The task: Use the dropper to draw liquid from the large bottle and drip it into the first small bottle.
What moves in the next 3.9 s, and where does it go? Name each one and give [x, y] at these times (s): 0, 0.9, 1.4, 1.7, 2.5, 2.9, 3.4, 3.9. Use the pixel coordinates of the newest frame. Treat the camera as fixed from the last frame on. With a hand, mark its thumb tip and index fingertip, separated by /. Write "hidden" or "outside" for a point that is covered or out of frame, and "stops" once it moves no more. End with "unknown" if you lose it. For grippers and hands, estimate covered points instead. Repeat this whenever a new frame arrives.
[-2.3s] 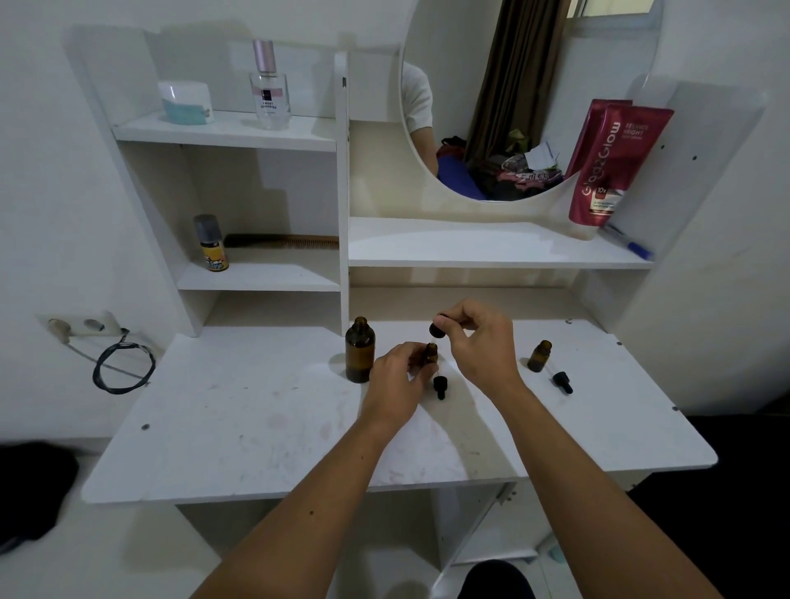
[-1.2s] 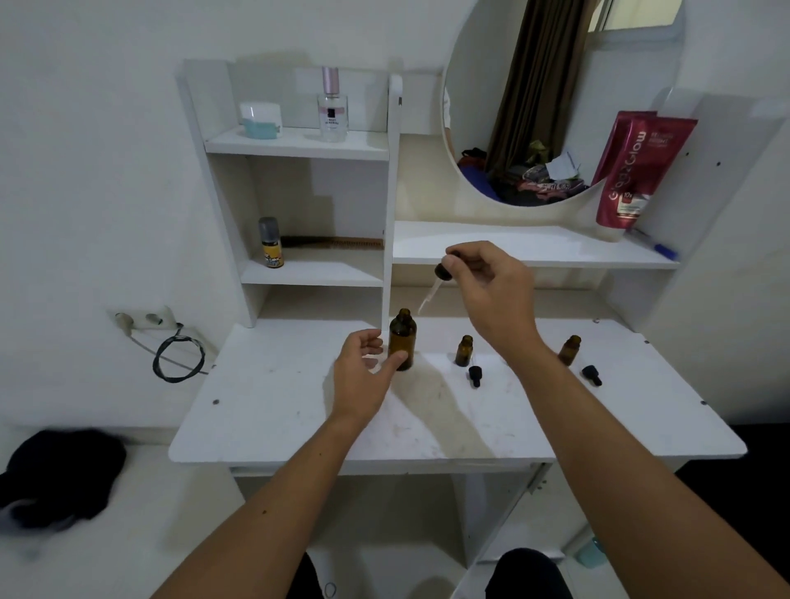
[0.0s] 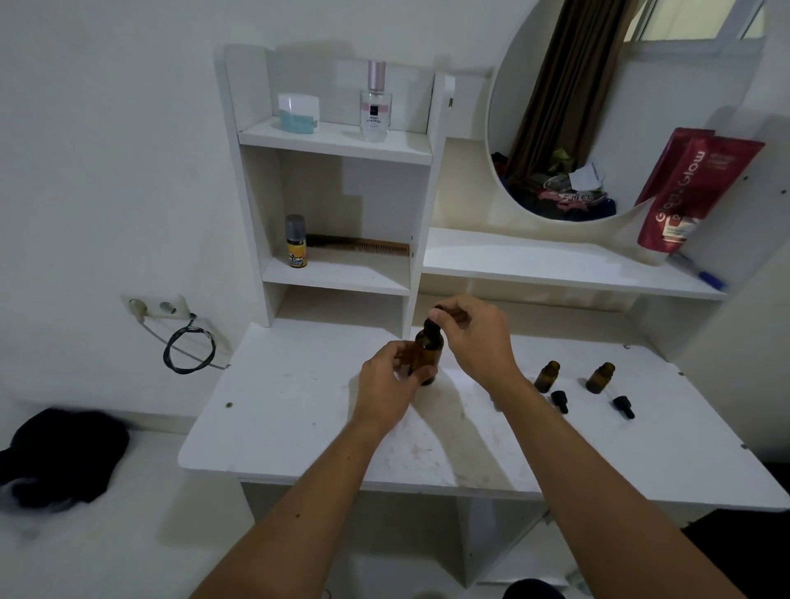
large glass dropper with black cap: [433, 325] [523, 316] [538, 320] [513, 335] [508, 342] [511, 336] [520, 309] [463, 282]
left hand: [433, 366]/[415, 347] [457, 394]/[443, 376] [497, 375]/[480, 351] [495, 375]/[489, 359] [493, 376]/[489, 361] [493, 375]/[483, 355] [454, 380]/[450, 368] [434, 369]/[407, 336]
right hand: [437, 313]/[435, 311] [533, 307]/[531, 299] [547, 313]/[546, 306] [520, 327]/[518, 323] [516, 334]/[512, 338] [522, 329]/[515, 324] [532, 301]/[527, 292] [473, 272]/[470, 264]

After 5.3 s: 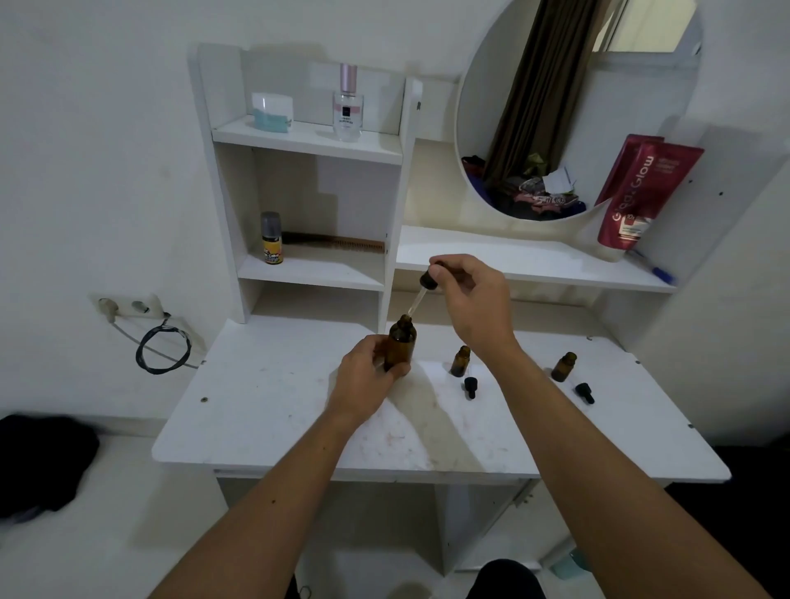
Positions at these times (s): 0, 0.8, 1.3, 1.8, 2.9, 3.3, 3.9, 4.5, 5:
large glass dropper with black cap: [430, 279] [496, 306] [481, 322] [471, 332] [492, 315] [469, 289] [414, 296] [406, 316] [406, 316]
left hand: [410, 363]/[390, 340] [461, 372]/[443, 350] [468, 365]/[459, 350] [467, 365]/[460, 353] [466, 372]/[449, 347] [419, 372]/[404, 361] [409, 360]/[390, 340] [411, 360]/[390, 338] [417, 380]/[395, 363]
right hand: [437, 270]/[433, 263] [505, 299]/[502, 290] [486, 313]/[485, 308] [476, 326]/[475, 321] [500, 308]/[499, 302] [479, 280]/[480, 273] [420, 286]/[421, 278] [420, 311]/[423, 301] [480, 384]/[490, 375]

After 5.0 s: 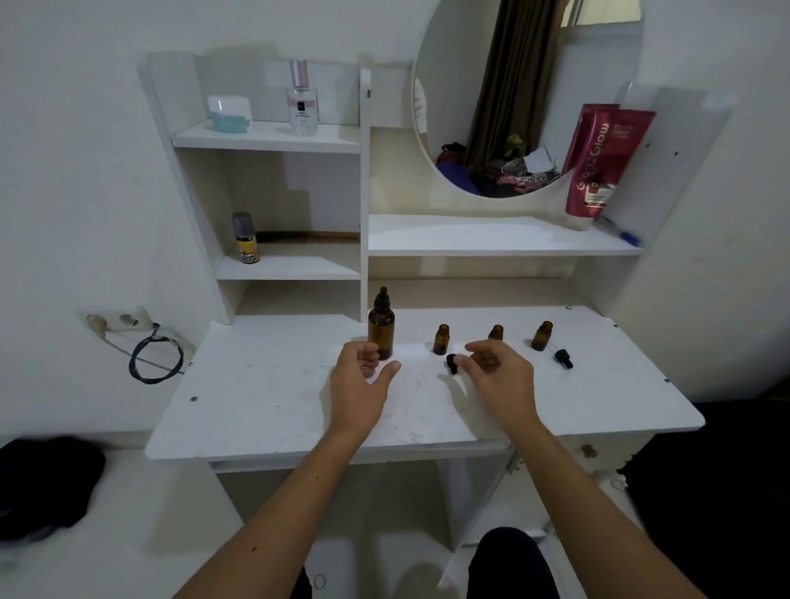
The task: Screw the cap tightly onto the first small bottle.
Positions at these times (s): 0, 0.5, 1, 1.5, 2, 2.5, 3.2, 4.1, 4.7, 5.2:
small black dropper cap: [452, 363] [459, 360] [483, 353] [472, 318] [445, 328] stops
left hand: [398, 361]/[376, 346] [433, 352]/[419, 334] [445, 343]/[441, 328] stops
right hand: [460, 359]/[469, 349] [459, 364]/[467, 370] [489, 361]/[493, 355] [481, 323]/[480, 310] [455, 333]/[450, 315] [448, 334]/[448, 321] [452, 330]/[448, 318] [453, 329]/[456, 317] [451, 329]/[454, 321] [453, 333]/[444, 317]

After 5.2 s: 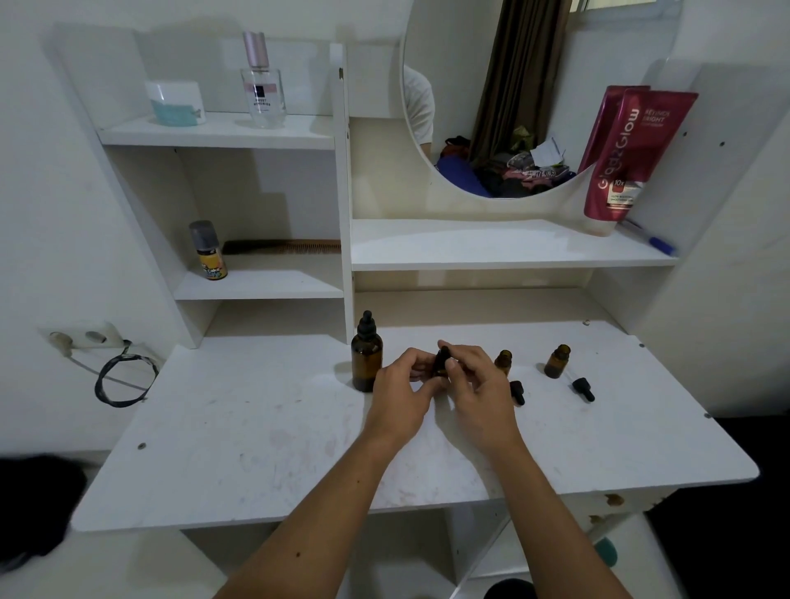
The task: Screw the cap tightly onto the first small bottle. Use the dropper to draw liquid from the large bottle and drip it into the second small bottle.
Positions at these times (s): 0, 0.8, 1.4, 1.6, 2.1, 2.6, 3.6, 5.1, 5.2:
large glass dropper with black cap: [367, 325] [367, 325] [367, 325] [367, 325] [367, 328] [368, 319] [559, 314] [516, 330] [517, 332]
left hand: [445, 376]/[440, 362] [446, 378]/[439, 364] [434, 397]/[417, 367] [392, 392]/[368, 379] [381, 375]/[360, 354] [383, 372]/[361, 353] [480, 406]/[465, 386] [498, 369]/[497, 358] [498, 369]/[497, 358]
right hand: [452, 361]/[441, 343] [452, 362]/[444, 352] [460, 365]/[465, 346] [436, 355]/[434, 340] [372, 320]/[370, 314] [372, 309]/[370, 305] [578, 305]/[572, 297] [524, 322]/[518, 320] [526, 323]/[519, 323]

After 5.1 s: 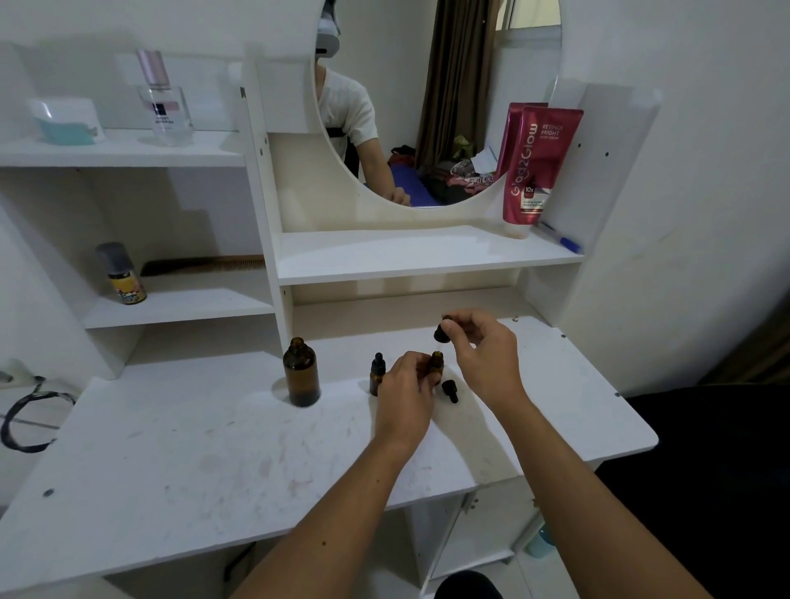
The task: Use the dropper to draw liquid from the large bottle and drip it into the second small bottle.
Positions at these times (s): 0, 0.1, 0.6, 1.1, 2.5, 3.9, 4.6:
large glass dropper with black cap: [443, 332] [444, 333] [451, 324] [408, 304] [303, 325] [478, 311] [452, 333]
left hand: [433, 370]/[432, 360] [433, 370]/[432, 360] [434, 373]/[424, 356] [359, 415]/[346, 398] [313, 389]/[292, 368] [440, 374]/[419, 349] [438, 367]/[433, 358]
right hand: [450, 324]/[445, 322] [452, 325]/[445, 325] [458, 318]/[454, 313] [420, 295]/[417, 285] [306, 315]/[305, 313] [492, 304]/[489, 296] [463, 324]/[456, 324]

